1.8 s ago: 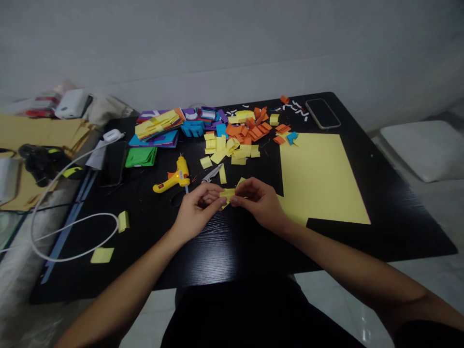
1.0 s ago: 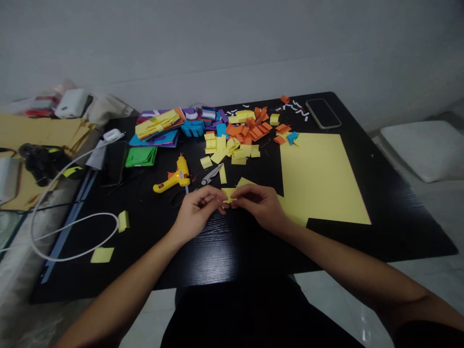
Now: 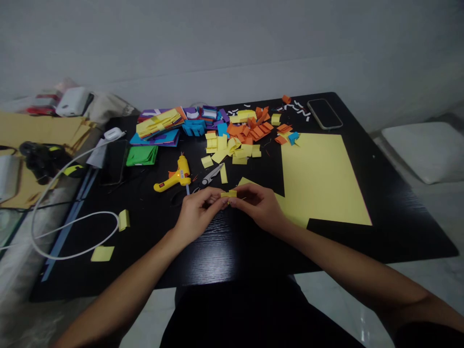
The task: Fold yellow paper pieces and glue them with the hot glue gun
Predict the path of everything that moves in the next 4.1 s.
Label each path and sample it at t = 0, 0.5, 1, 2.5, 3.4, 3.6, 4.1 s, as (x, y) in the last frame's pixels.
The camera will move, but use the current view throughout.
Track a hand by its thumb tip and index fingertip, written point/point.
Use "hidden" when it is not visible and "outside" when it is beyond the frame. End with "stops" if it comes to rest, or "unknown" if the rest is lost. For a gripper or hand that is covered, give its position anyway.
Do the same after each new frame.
right hand: (228, 202)/(231, 195) (230, 198)/(232, 198) (230, 199)/(231, 196) (232, 201)/(232, 199) (230, 200)/(232, 193) (231, 198)/(233, 193) (233, 194)/(234, 194)

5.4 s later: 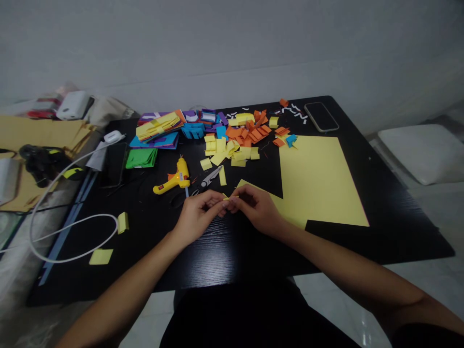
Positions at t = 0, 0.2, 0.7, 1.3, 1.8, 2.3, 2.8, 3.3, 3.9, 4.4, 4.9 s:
small folded yellow paper piece: (227, 198) (227, 199) (227, 199) (227, 199) (226, 197) (226, 194) (230, 197) (229, 198) (230, 198) (231, 197) (235, 187)
left hand: (230, 202)/(228, 203) (230, 204)/(228, 204) (229, 201)/(227, 202) (226, 200)/(226, 202) (225, 199)/(222, 190) (226, 199)/(219, 189) (228, 200)/(226, 203) (228, 202)/(225, 208) (233, 206)/(228, 215) (228, 200)/(230, 210) (172, 185)/(171, 174)
right hand: (229, 199)/(230, 200) (230, 200)/(228, 201) (229, 199)/(231, 202) (229, 199)/(231, 203) (228, 201)/(228, 198) (229, 198)/(229, 194) (229, 202)/(231, 191) (228, 204)/(232, 191) (229, 203)/(232, 192) (230, 196)/(231, 193) (237, 186)/(239, 185)

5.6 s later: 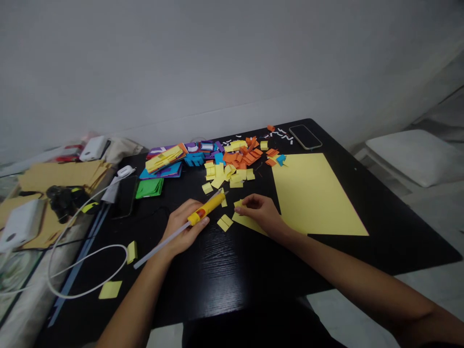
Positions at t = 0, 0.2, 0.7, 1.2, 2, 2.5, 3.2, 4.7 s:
small folded yellow paper piece: (239, 204) (238, 204) (236, 206) (237, 203) (239, 202) (234, 216) (229, 216) (227, 219)
yellow hot glue gun: (205, 209) (206, 212) (209, 213) (212, 217) (186, 198) (184, 202) stops
left hand: (206, 215)/(206, 214) (208, 217)/(210, 215) (210, 218)/(205, 226) (214, 223)/(208, 230) (181, 208)/(180, 199) (210, 212)/(212, 207) (226, 221)/(221, 228) (228, 224)/(220, 235)
right hand: (233, 211)/(243, 206) (235, 207)/(240, 204) (234, 209)/(237, 204) (237, 204)/(240, 201) (240, 199)/(240, 200) (230, 221)/(239, 209) (229, 224)/(232, 210) (228, 225)/(232, 215)

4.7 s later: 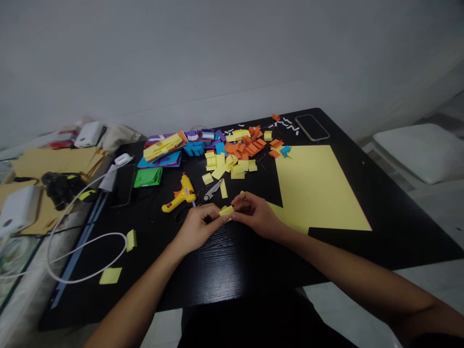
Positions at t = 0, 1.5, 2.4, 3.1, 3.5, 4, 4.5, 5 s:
small folded yellow paper piece: (227, 211) (233, 203) (236, 196) (238, 193) (238, 193) (236, 199) (233, 212) (228, 209)
yellow hot glue gun: (183, 193) (185, 191) (210, 207) (212, 209) (200, 198) (184, 189) stops
left hand: (228, 216)/(219, 226) (179, 199)/(177, 185) (214, 213)/(204, 216) (216, 217)/(206, 221) (200, 203)/(199, 198) (177, 195)/(176, 185) (231, 214)/(228, 220) (228, 214)/(222, 221)
right hand: (229, 216)/(233, 207) (233, 204)/(236, 204) (236, 199)/(240, 196) (238, 196)/(242, 193) (239, 195)/(243, 193) (233, 206)/(239, 198) (227, 223)/(237, 208) (229, 217)/(231, 209)

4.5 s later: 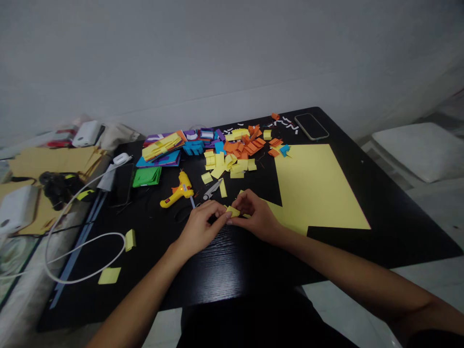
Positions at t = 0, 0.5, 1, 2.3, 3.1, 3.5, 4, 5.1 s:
small folded yellow paper piece: (233, 212) (228, 209) (223, 206) (224, 207) stops
left hand: (230, 213)/(227, 219) (227, 213)/(221, 220) (222, 208)/(215, 217) (224, 209)/(218, 218) (227, 212)/(219, 221) (224, 209)/(221, 221) (226, 211)/(221, 222) (223, 207)/(220, 215)
right hand: (226, 222)/(237, 208) (229, 217)/(230, 208) (233, 203)/(234, 200) (235, 199)/(237, 213) (230, 210)/(235, 217) (229, 212)/(236, 217) (227, 213)/(235, 218) (225, 219)/(231, 224)

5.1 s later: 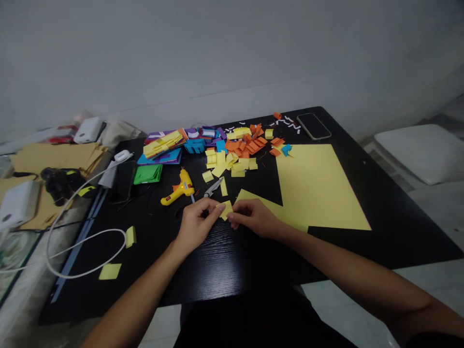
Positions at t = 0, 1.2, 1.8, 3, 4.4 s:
small folded yellow paper piece: (226, 208) (220, 203) (224, 205) (220, 206) (218, 204)
left hand: (224, 206)/(221, 214) (215, 203)/(215, 207) (220, 203)/(220, 209) (222, 209)/(223, 210) (215, 199)/(213, 212)
right hand: (225, 217)/(231, 222) (227, 215)/(230, 217) (226, 216)/(229, 215) (232, 210)/(233, 212) (231, 216)/(224, 213)

